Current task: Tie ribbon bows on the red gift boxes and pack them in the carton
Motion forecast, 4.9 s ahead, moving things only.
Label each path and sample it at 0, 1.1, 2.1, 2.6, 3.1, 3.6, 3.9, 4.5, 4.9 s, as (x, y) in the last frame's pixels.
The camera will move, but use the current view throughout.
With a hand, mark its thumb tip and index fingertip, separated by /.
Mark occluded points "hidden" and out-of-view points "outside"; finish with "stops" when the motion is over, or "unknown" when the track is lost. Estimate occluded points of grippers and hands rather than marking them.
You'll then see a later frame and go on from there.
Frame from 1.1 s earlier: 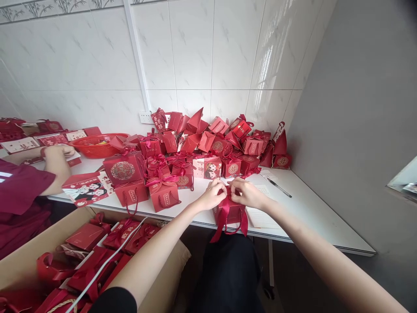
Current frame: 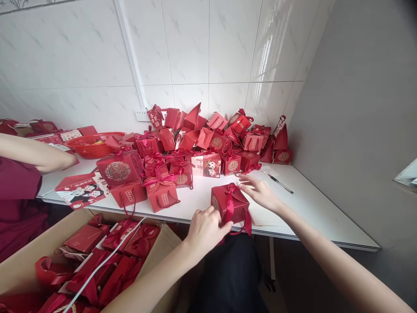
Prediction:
left hand: (228, 221)/(219, 227) (217, 169)/(231, 154) (226, 142)/(229, 150) (207, 175)/(207, 189) (219, 196)/(215, 206) (218, 198)/(211, 202) (215, 200)/(209, 204) (211, 190)/(208, 198) (218, 193)/(210, 201)
right hand: (239, 186)/(235, 180) (238, 162)/(242, 171) (243, 143)/(245, 155) (255, 178)/(256, 192) (237, 193)/(242, 196) (245, 198)/(249, 202) (245, 198)/(251, 202) (246, 191)/(249, 201) (238, 194)/(241, 201)

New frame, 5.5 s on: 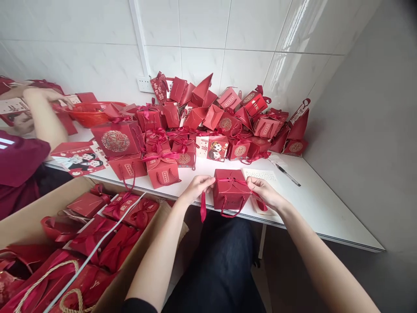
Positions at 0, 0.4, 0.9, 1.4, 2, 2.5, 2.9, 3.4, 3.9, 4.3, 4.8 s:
red gift box with satin ribbon and cord handle: (231, 190) (228, 194) (227, 196) (223, 194) (223, 194) (222, 195) (221, 194) (222, 195) stops
left hand: (217, 179)/(211, 188) (218, 171)/(210, 178) (220, 170)/(210, 178) (211, 179)/(213, 177) (221, 169)/(224, 173) (226, 168)/(226, 170) (225, 166)/(223, 167) (217, 176)/(218, 176) (218, 175)/(217, 176) (219, 172)/(218, 176) (222, 170)/(223, 176)
right hand: (247, 183)/(252, 190) (250, 183)/(253, 187) (228, 169)/(227, 173) (222, 172)/(217, 173) (221, 176)/(223, 169) (223, 177)/(224, 168) (221, 177)/(224, 163) (221, 175)/(224, 167) (221, 175)/(224, 171) (226, 175)/(224, 175) (229, 174)/(228, 173)

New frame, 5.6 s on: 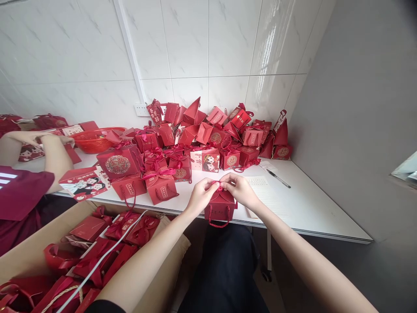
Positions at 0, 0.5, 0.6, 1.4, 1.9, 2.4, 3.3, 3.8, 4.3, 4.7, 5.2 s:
left hand: (219, 183)/(218, 187) (218, 181)/(217, 187) (218, 180)/(216, 187) (217, 179)/(215, 189) (213, 182)/(210, 189) (213, 189)/(213, 192) (214, 190)/(209, 194) (220, 190)/(220, 190) (220, 190)/(223, 183) (221, 189)/(221, 181) (210, 189)/(203, 198)
right hand: (219, 183)/(220, 184) (222, 182)/(220, 186) (224, 183)/(223, 185) (224, 188)/(224, 192) (231, 189)/(230, 192) (236, 192)/(234, 196) (240, 180)/(239, 193) (226, 180)/(229, 182) (227, 173)/(230, 180) (223, 188)/(237, 198) unknown

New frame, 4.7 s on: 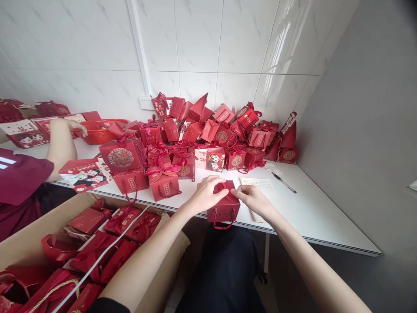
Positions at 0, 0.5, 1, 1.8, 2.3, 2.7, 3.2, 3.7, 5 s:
left hand: (226, 190)/(226, 181) (215, 189)/(207, 198) (215, 189)/(205, 199) (211, 188)/(204, 197) (208, 185)/(204, 195) (212, 185)/(204, 194) (211, 185)/(205, 195) (211, 188)/(209, 190) (214, 182)/(217, 183)

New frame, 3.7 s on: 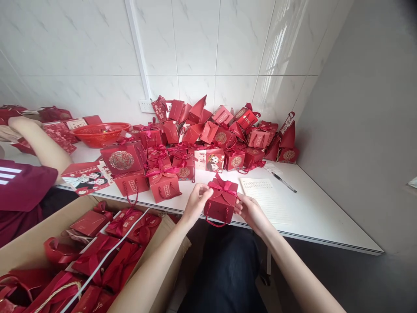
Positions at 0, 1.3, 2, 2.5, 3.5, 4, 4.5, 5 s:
left hand: (211, 189)/(209, 191) (214, 182)/(217, 184) (216, 189)/(217, 190) (216, 190)/(216, 191) (219, 195)/(218, 195) (220, 196)/(219, 195) (219, 195)/(220, 194) (219, 190)/(220, 193)
right hand: (237, 192)/(239, 204) (215, 207)/(223, 218) (213, 211)/(220, 222) (213, 213)/(219, 224) (230, 201)/(239, 215) unknown

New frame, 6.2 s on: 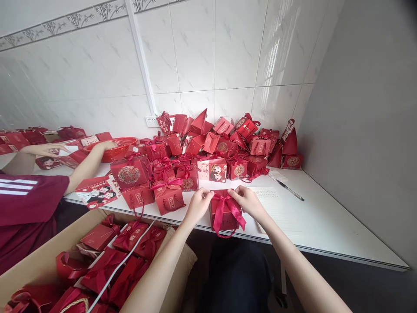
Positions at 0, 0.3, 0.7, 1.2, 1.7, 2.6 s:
left hand: (213, 191)/(210, 198) (212, 191)/(210, 194) (212, 194)/(210, 192) (214, 192)/(211, 192) (217, 191)/(220, 192) (225, 200)/(226, 200)
right hand: (227, 189)/(237, 197) (228, 190)/(236, 198) (230, 190)/(237, 198) (217, 224)/(214, 211) (220, 232)/(217, 218) (235, 220)/(241, 236)

